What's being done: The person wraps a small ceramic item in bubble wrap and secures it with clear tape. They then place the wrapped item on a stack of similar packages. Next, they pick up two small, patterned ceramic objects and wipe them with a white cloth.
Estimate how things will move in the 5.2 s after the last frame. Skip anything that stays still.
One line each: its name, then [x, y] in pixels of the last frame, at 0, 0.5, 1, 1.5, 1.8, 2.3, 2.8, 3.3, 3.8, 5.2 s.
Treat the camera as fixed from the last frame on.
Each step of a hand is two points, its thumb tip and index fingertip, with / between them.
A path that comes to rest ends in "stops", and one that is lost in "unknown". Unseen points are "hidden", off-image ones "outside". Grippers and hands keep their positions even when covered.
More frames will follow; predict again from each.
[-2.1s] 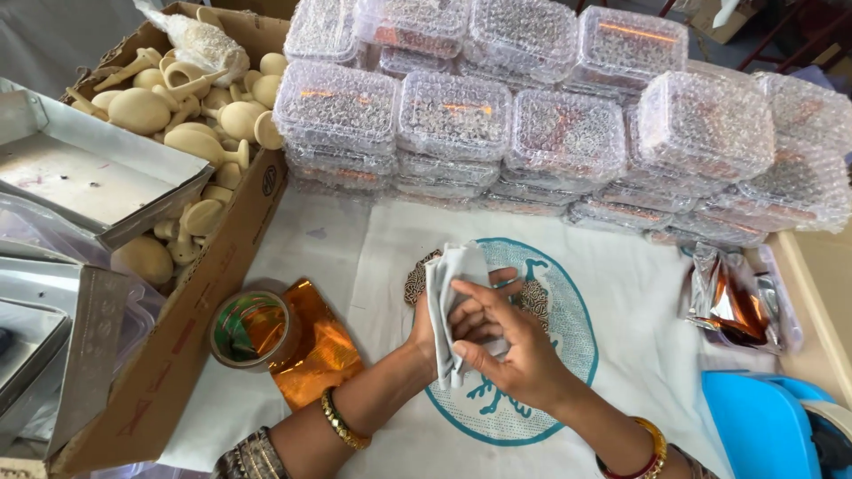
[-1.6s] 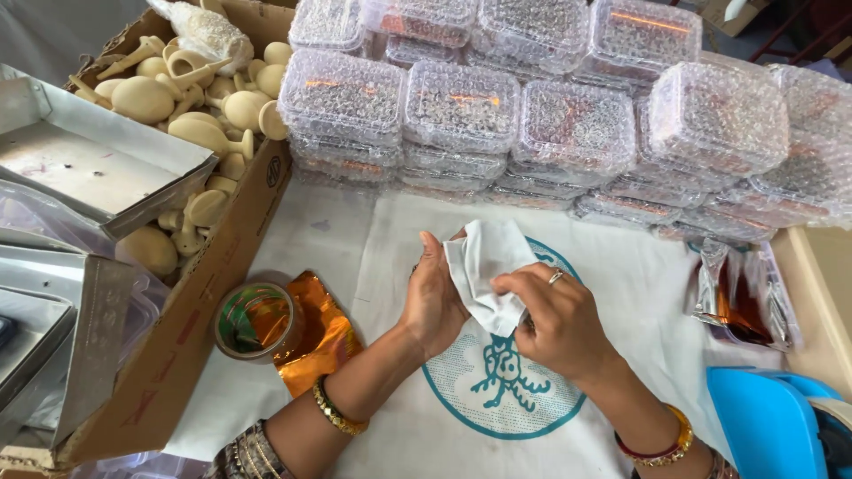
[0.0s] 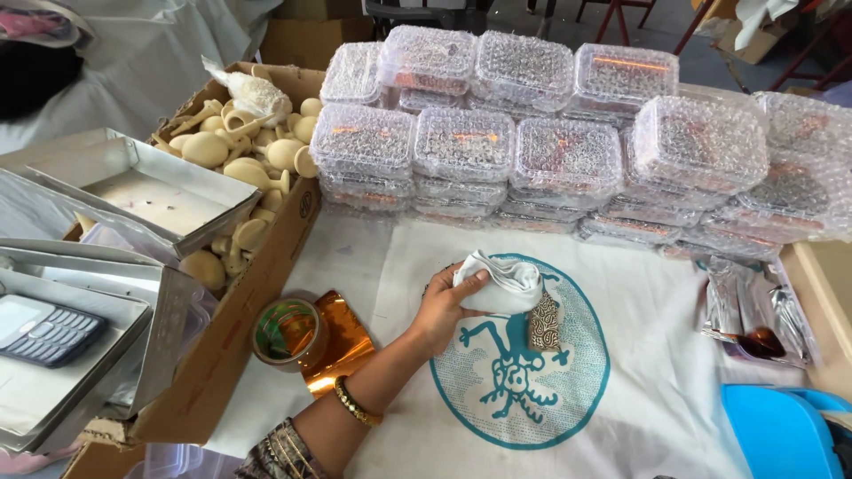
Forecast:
white wiping cloth: [499, 283] [488, 275] [480, 270] [478, 287] [516, 242] [474, 266] [501, 271] [499, 269] [504, 277] [501, 270]
small patterned ceramic figurine: hidden hidden hidden hidden [446, 283] [456, 265] [482, 282] [479, 282] [468, 274] [475, 277]
left hand: [485, 273]/[496, 268] [467, 261]/[480, 261] [457, 253]/[474, 255] [471, 269]/[463, 248] [452, 300]/[444, 268] [463, 269]/[467, 247] [481, 286]/[485, 265] [478, 282]/[485, 265] [471, 279]/[466, 261] [469, 277]/[473, 263]

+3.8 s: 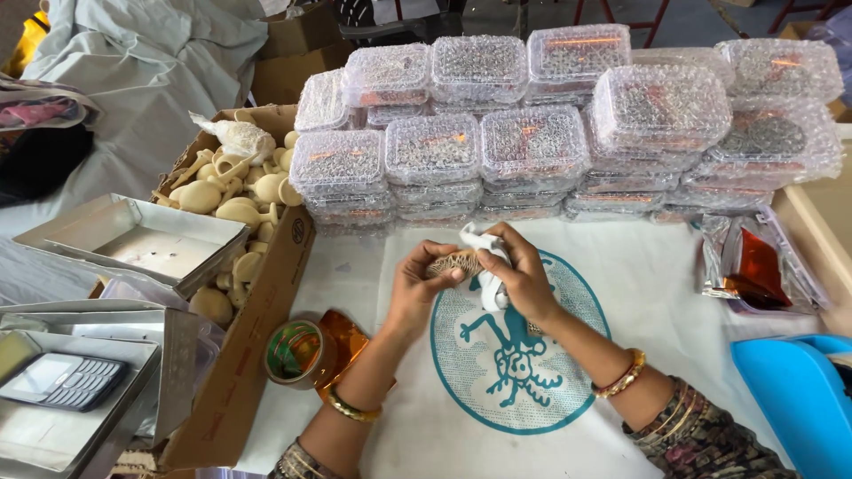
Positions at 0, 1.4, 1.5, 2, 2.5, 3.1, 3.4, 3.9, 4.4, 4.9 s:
white wiping cloth: [490, 262] [487, 256] [495, 242] [497, 258] [489, 266] [497, 258] [477, 266] [501, 249] [485, 259] [493, 253]
small patterned ceramic figurine: [455, 263] [464, 267] [474, 275] [479, 271] [468, 268] [476, 270] [447, 266] [481, 277] [465, 266] [483, 280]
left hand: [460, 269]/[454, 252] [460, 267]/[463, 254] [473, 274]/[473, 257] [472, 274]/[469, 263] [459, 264]/[463, 252] [476, 276]/[476, 251] [456, 262]/[448, 239] [488, 283]/[483, 262] [460, 267]/[465, 253] [484, 279]/[493, 270]
right hand: [480, 256]/[482, 251] [480, 260]/[482, 250] [488, 245]/[489, 243] [488, 249]/[494, 250] [485, 266]/[487, 258] [493, 254]/[495, 249] [474, 263]/[473, 261] [494, 247]/[494, 242] [477, 261]/[481, 250] [495, 255]/[498, 244]

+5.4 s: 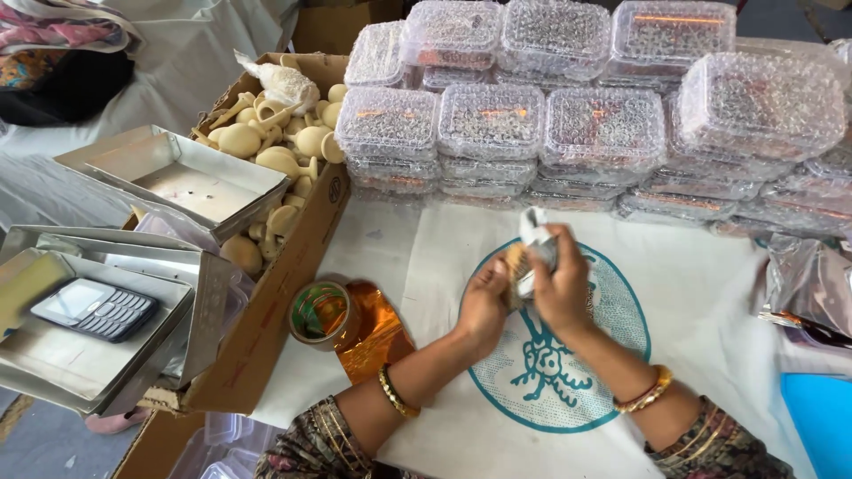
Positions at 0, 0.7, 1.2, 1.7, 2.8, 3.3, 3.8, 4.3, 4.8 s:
white wiping cloth: [537, 245] [542, 239] [539, 243] [518, 240] [481, 261] [475, 269] [479, 270] [598, 206] [575, 212]
small patterned ceramic figurine: [515, 270] [512, 262] [517, 263] [492, 251] [470, 277] [464, 283] [466, 282] [561, 214] [543, 208]
left hand: [506, 264]/[526, 252] [513, 259]/[519, 246] [530, 279]/[527, 245] [496, 255]/[483, 216] unknown
right hand: [528, 246]/[534, 236] [538, 234]/[536, 228] [529, 240]/[535, 238] [503, 251]/[515, 235] [475, 275]/[476, 255] [471, 286]/[470, 261] [472, 287]/[472, 261] [574, 211]/[580, 195] [568, 212]/[571, 199]

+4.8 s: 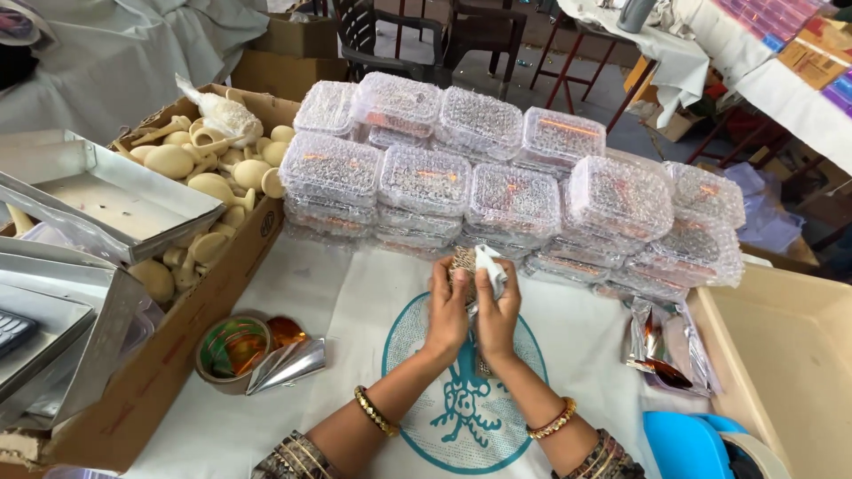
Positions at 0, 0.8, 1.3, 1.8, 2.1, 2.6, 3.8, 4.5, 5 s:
white wiping cloth: [490, 269] [519, 280] [488, 307] [527, 284] [495, 295] [493, 300] [510, 287] stops
small patterned ceramic figurine: [465, 263] [496, 296] [469, 276] [489, 300] [468, 284] [470, 283] [481, 294] [473, 291] [476, 300]
left hand: [464, 269]/[461, 258] [491, 296]/[491, 285] [470, 281]/[468, 267] [484, 296]/[484, 277] [468, 292]/[468, 274] [469, 290]/[468, 274] [484, 302]/[479, 277] [466, 287]/[479, 277] [478, 293]/[477, 288]
right hand: [485, 268]/[487, 258] [519, 271]/[518, 260] [487, 298]/[488, 300] [521, 288]/[526, 280] [489, 304]/[491, 292] [485, 307]/[489, 290] [495, 293]/[503, 286] [495, 298]/[492, 287] [499, 298]/[491, 283]

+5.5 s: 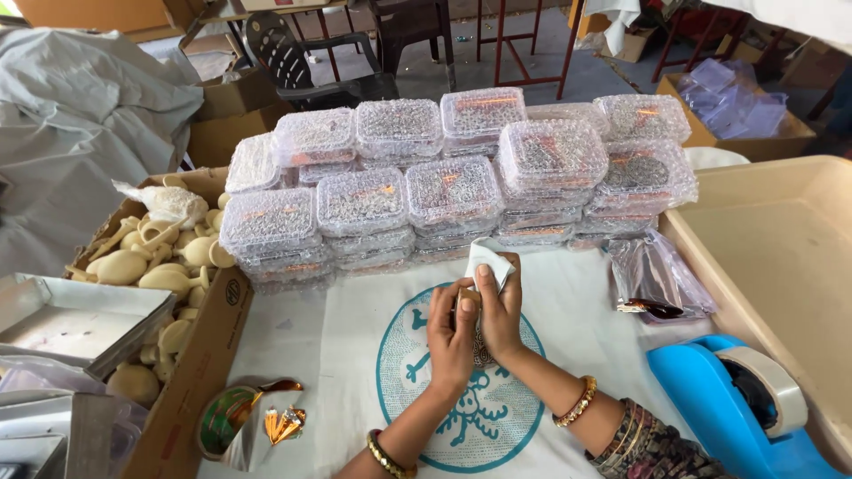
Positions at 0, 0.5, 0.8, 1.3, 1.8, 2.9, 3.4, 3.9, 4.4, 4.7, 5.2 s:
white wiping cloth: [487, 265] [474, 267] [438, 301] [447, 294] [487, 266] [477, 265] [500, 253] [511, 245] [451, 276] [471, 267] [469, 264]
small patterned ceramic figurine: [467, 301] [460, 301] [411, 283] [421, 293] [462, 288] [452, 300] [432, 309] [421, 309] stops
small patterned ceramic figurine: [482, 350] [482, 350] [482, 350] [482, 350] [482, 350] [482, 350] [482, 350] [456, 318] [432, 288] [455, 296] [455, 295]
left hand: [460, 296]/[460, 280] [448, 294]/[452, 292] [411, 283]/[416, 279] [409, 284]/[422, 281] [458, 293]/[454, 274] [437, 289]/[459, 294] [436, 283]/[436, 277] [508, 350]/[484, 314] [434, 288]/[437, 270] [456, 294]/[454, 274] [470, 295]/[464, 268]
right hand: [479, 273]/[477, 262] [464, 280]/[461, 272] [435, 306]/[434, 297] [444, 299]/[441, 292] [474, 273]/[469, 270] [469, 272]/[466, 262] [494, 246]/[492, 243] [500, 243]/[503, 233] [447, 290]/[449, 283] [465, 274]/[458, 270] [469, 268]/[462, 264]

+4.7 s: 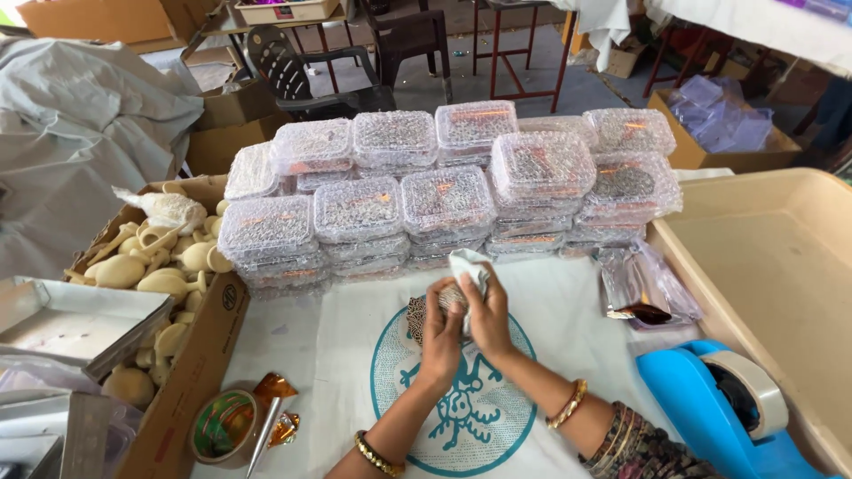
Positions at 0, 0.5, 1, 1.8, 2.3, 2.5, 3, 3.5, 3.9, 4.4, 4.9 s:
white wiping cloth: [469, 273] [467, 269] [488, 254] [455, 288] [452, 293] [496, 261] [461, 303] [456, 284] [473, 249] [463, 256] [463, 282]
small patterned ceramic figurine: [453, 299] [453, 299] [471, 299] [429, 290] [430, 284] [468, 297] [434, 290] [431, 297] [433, 305] [450, 313] [402, 293]
left hand: [453, 299]/[451, 279] [466, 300]/[461, 274] [475, 311]/[467, 280] [435, 288]/[424, 267] [442, 296]/[421, 262] [473, 307]/[463, 268] [439, 292]/[438, 272] [439, 295]/[440, 279] [428, 288]/[435, 263] [452, 299]/[460, 281] [405, 279]/[410, 269]
right hand: [462, 279]/[455, 275] [466, 273]/[460, 270] [484, 260]/[478, 252] [450, 291]/[446, 282] [452, 295]/[454, 286] [483, 269]/[484, 260] [447, 305]/[449, 298] [447, 293]/[450, 283] [461, 267]/[464, 254] [454, 271]/[458, 264] [450, 289]/[450, 277]

